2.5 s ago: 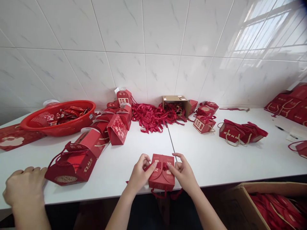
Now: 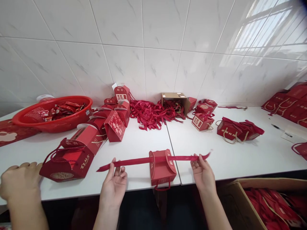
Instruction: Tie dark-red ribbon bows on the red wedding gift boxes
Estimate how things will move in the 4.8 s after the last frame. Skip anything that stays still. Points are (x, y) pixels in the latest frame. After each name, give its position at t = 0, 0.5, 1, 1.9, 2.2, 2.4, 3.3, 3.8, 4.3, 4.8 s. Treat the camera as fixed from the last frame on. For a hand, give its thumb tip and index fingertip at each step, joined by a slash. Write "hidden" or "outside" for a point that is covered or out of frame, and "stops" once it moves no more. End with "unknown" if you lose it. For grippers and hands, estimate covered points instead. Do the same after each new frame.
red gift box with ribbon ties: (162, 167) (162, 175) (163, 182) (163, 179) (162, 179) (162, 179) (162, 167) (162, 168) (164, 169) (166, 175)
left hand: (114, 164)/(116, 158) (126, 129)/(125, 126) (140, 118)/(141, 115) (165, 138)/(158, 120) (147, 126)/(152, 122) (147, 125)/(155, 125) (135, 164)/(136, 161) (155, 162)/(152, 154) (154, 162)/(146, 160) (156, 171)/(155, 183)
right hand: (199, 155)/(199, 155) (210, 133)/(206, 132) (185, 126)/(180, 126) (169, 135)/(162, 135) (173, 140)/(161, 141) (172, 143)/(161, 144) (195, 156)/(193, 149) (165, 167)/(164, 150) (177, 158)/(181, 159) (179, 161)/(179, 167)

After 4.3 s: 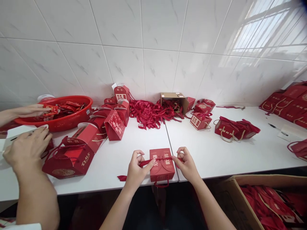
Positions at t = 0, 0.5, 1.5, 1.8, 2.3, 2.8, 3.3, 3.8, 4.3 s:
red gift box with ribbon ties: (161, 165) (163, 169) (163, 176) (162, 173) (160, 173) (158, 172) (208, 128) stops
red floral tapered gift box: (115, 125) (115, 125) (115, 125) (115, 125) (115, 125) (115, 125) (115, 125) (137, 138) (154, 166)
left hand: (152, 158)/(145, 157) (154, 167)/(152, 178) (156, 166)/(160, 170) (151, 162)/(152, 168) (154, 159)/(148, 170) (147, 157)/(143, 165) (118, 129)/(100, 126) (127, 137)/(127, 133) (148, 164)/(150, 158)
right hand: (174, 155)/(178, 156) (176, 157)/(176, 163) (168, 171)/(167, 171) (175, 166)/(175, 167) (176, 166)/(177, 167) (172, 178)/(169, 161) (190, 146)/(212, 135) (180, 150)/(192, 136) (163, 154)/(164, 156)

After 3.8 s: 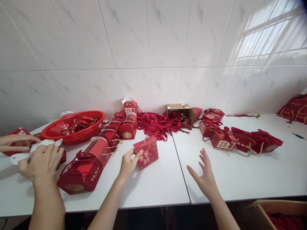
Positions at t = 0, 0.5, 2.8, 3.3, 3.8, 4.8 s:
red floral tapered gift box: (146, 152) (163, 183) hidden hidden (162, 165) (154, 136)
left hand: (136, 151)/(136, 147) (157, 181)/(158, 174) unknown
right hand: (191, 166)/(203, 149) (173, 171)/(174, 172) (182, 124)/(181, 121) (179, 123)/(181, 118) (182, 138)/(181, 134) (193, 133)/(191, 137)

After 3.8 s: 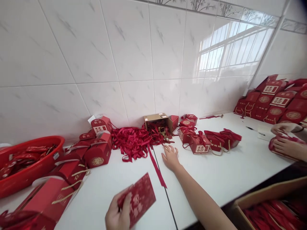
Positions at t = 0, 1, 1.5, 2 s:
red floral tapered gift box: (139, 199) (131, 160) (131, 159) (133, 159)
left hand: (131, 192)/(129, 191) (122, 165)/(116, 162) (119, 164)/(118, 163) (125, 169)/(118, 163)
right hand: (163, 153)/(162, 148) (173, 144)/(172, 150) unknown

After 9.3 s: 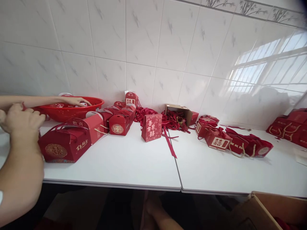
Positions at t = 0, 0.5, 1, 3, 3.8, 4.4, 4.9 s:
red floral tapered gift box: (152, 127) (152, 127) (153, 121) (134, 97) (155, 117) (157, 118) (158, 116)
short dark-red handle strap: (173, 137) (173, 137) (173, 137) (168, 126) (167, 102) (169, 102) (170, 101)

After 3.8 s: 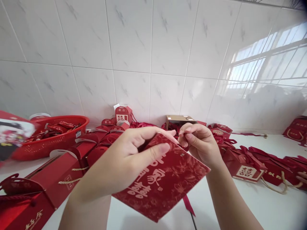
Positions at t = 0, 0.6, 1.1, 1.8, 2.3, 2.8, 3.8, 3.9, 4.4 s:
red floral tapered gift box: (161, 177) (164, 180) (166, 173) (170, 147) (177, 147) (185, 144) (185, 145) (185, 144) (177, 139)
short dark-red handle strap: (178, 137) (182, 138) (182, 134) (183, 148) (189, 154) (175, 131) (167, 153) (167, 153) (165, 147)
left hand: (170, 142)/(177, 142) (177, 146)/(184, 148) (177, 141)/(184, 140) (167, 128)/(174, 122) (182, 143)/(180, 129) (167, 131)/(162, 132) (175, 142)/(176, 137) (175, 143)/(178, 135) (172, 145)/(178, 141)
right hand: (186, 135)/(188, 133) (184, 139)/(184, 138) (185, 133)/(185, 132) (183, 136)/(185, 133) (189, 134)/(192, 131) (191, 130)/(202, 136) (179, 151)/(184, 152) (180, 149)/(184, 151) (178, 149)/(180, 154)

